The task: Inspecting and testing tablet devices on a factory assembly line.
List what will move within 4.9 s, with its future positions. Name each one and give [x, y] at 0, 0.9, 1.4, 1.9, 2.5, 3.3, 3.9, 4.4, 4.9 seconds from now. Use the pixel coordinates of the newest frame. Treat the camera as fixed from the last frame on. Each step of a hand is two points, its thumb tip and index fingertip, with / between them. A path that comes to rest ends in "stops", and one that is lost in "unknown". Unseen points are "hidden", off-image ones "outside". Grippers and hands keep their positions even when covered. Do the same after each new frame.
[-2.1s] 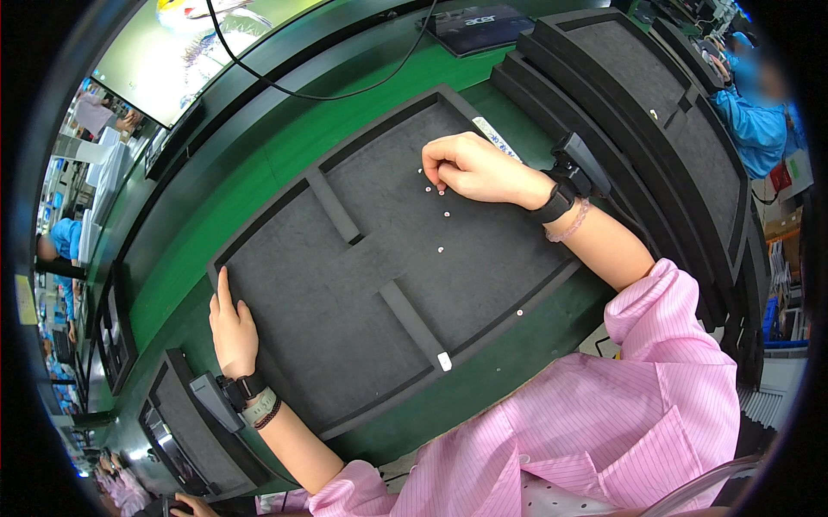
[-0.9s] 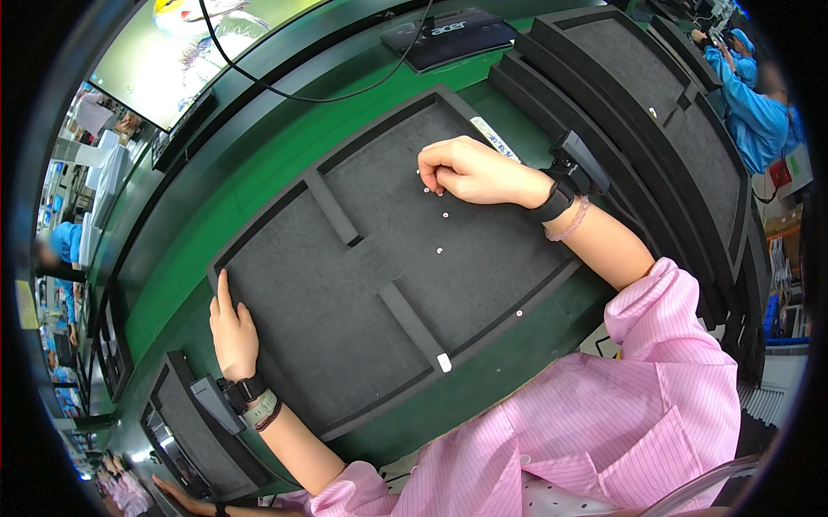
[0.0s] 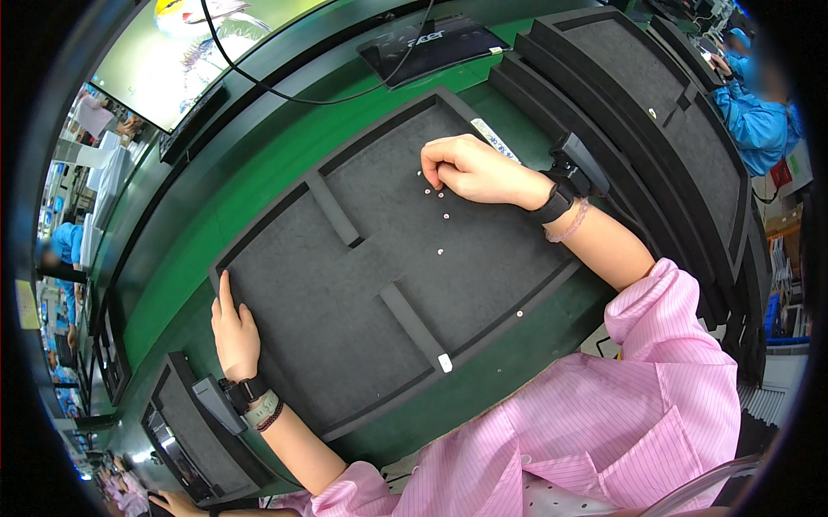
Acer tablet with clear protective film: [428, 49] [428, 49] [428, 49] [428, 49] [428, 49] [340, 89] [315, 78] hidden [198, 438]
left hand: [239, 307]/[221, 269] [238, 307]/[220, 270] [238, 307]/[220, 269] [238, 307]/[220, 269] [240, 306]/[220, 269] [281, 133]/[258, 159] [254, 118]/[255, 123] [119, 301]/[118, 289] [145, 376]/[127, 391]
right hand: [447, 175]/[438, 181] [445, 183]/[439, 190] [445, 183]/[439, 190] [449, 191]/[443, 198] [445, 179]/[439, 187] [445, 176]/[438, 182] [442, 175]/[435, 181] [427, 177]/[419, 178] [211, 271]/[213, 209]

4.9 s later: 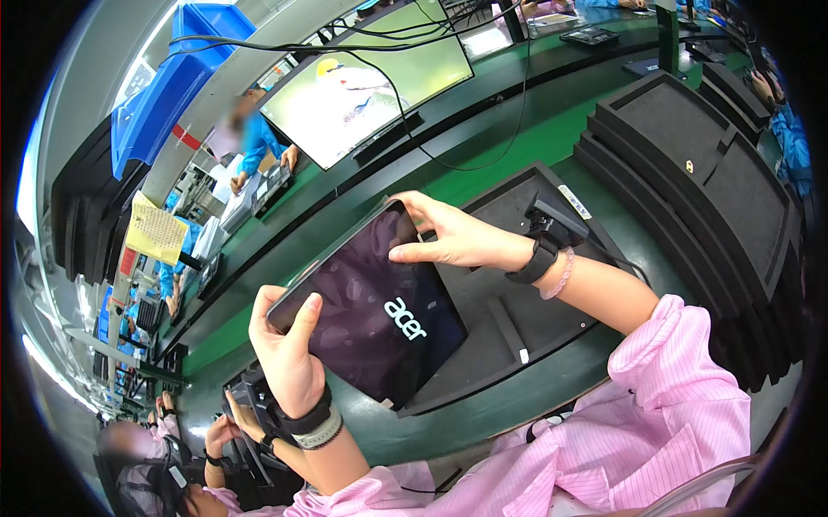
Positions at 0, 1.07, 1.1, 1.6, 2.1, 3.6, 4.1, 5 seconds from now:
Acer tablet with clear protective film: [375, 306] [406, 273] [404, 274] [430, 247] [538, 226] [440, 218] [411, 205] [343, 249]
left hand: [319, 297]/[296, 303] [326, 314]/[320, 333] [324, 312]/[319, 332] [347, 314]/[358, 325] [367, 282]/[375, 297] [364, 360]/[332, 324] [407, 263]/[388, 237] [301, 269]/[301, 254]
right hand: [391, 248]/[392, 219] [437, 216]/[449, 240] [435, 214]/[448, 239] [418, 172]/[423, 210] [496, 184]/[472, 210] [485, 133]/[497, 180] [469, 118]/[467, 162] [447, 220]/[428, 197]

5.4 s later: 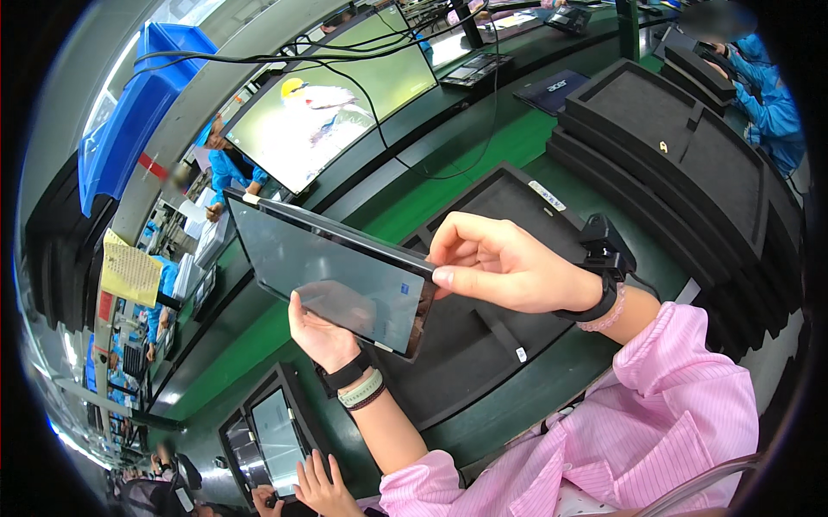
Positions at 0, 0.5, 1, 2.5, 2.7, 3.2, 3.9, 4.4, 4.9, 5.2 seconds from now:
Acer tablet with clear protective film: [336, 274] [310, 303] [305, 334] [398, 216] [397, 224] [391, 228] [332, 249] [421, 296] [426, 345] [437, 345]
left hand: [292, 295]/[300, 285] [315, 290]/[329, 287] [360, 284]/[365, 284] [350, 268]/[363, 250] [341, 277]/[351, 261] [336, 276]/[343, 257] [311, 294]/[292, 276] [368, 306]/[352, 271] [390, 349]/[373, 329] [385, 379]/[361, 355]
right hand: [439, 272]/[444, 269] [418, 330]/[419, 332] [428, 222]/[427, 234] [455, 124]/[439, 135] [459, 168]/[439, 172] [421, 294]/[399, 286] [513, 258]/[502, 226] [504, 282]/[472, 295] [512, 384]/[488, 345] [525, 394]/[497, 344]

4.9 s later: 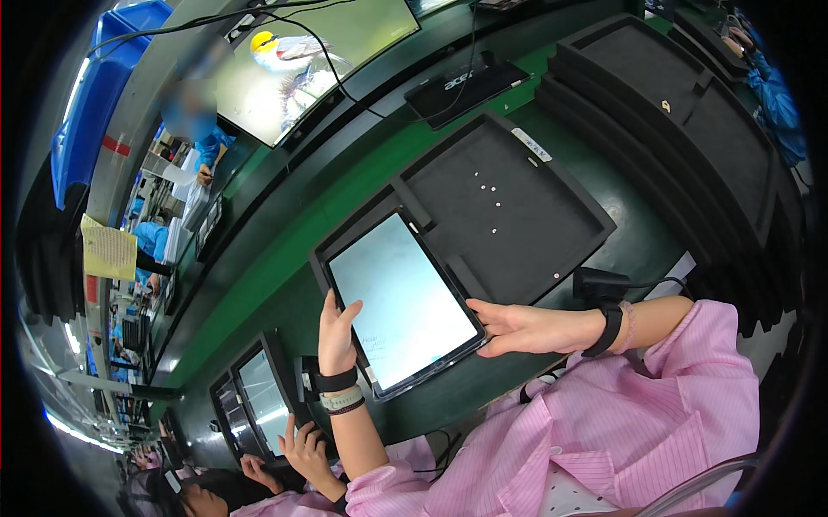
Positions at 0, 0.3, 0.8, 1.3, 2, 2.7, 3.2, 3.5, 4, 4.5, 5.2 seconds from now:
left hand: [363, 305]/[348, 284] [356, 337]/[332, 313] [387, 397]/[388, 399] [354, 383]/[352, 383] [341, 297]/[337, 267] [372, 358]/[313, 309] [368, 371]/[302, 321] [322, 287]/[301, 275] [329, 286]/[315, 273] stops
right hand: [483, 350]/[463, 305] [498, 361]/[471, 304] [502, 322]/[476, 281] [411, 224]/[392, 210] [407, 225]/[398, 215] [435, 307]/[371, 233] [397, 239]/[381, 185] [410, 205]/[409, 184] [423, 218]/[415, 206] [425, 221]/[415, 210] [428, 223]/[415, 211]

